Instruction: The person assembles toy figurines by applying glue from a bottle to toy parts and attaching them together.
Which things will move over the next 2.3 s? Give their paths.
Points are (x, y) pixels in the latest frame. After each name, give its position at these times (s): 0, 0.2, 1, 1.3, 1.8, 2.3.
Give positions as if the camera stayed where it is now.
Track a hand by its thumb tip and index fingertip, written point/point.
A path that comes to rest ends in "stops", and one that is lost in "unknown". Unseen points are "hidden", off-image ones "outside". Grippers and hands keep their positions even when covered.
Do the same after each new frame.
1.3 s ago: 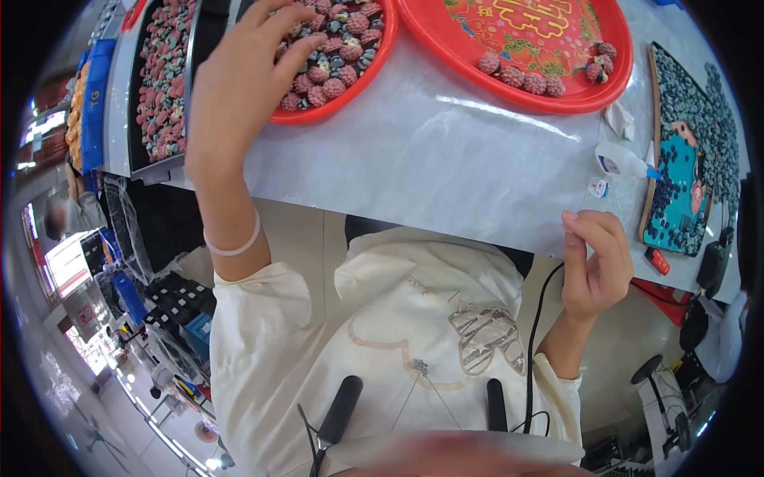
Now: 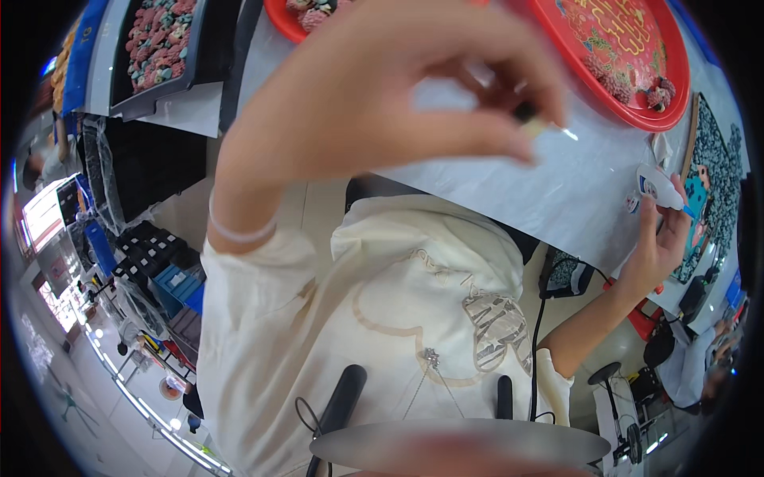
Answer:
small pink, black and cream toy figurine: (529, 118) (435, 148) (562, 205) (565, 198) (564, 198) (558, 195)
glue bottle with blue nozzle: (660, 188) (661, 193) (670, 254) (670, 244) (655, 274) (674, 203)
left hand: (523, 131)/(532, 106) (434, 162)/(453, 136) (561, 227)/(573, 184) (565, 221)/(571, 180) (565, 219)/(572, 181) (555, 207)/(565, 176)
right hand: (651, 197)/(668, 181) (656, 193)/(669, 179) (667, 293)/(675, 237) (662, 280)/(671, 225) (603, 313)/(657, 268) (654, 211)/(679, 207)

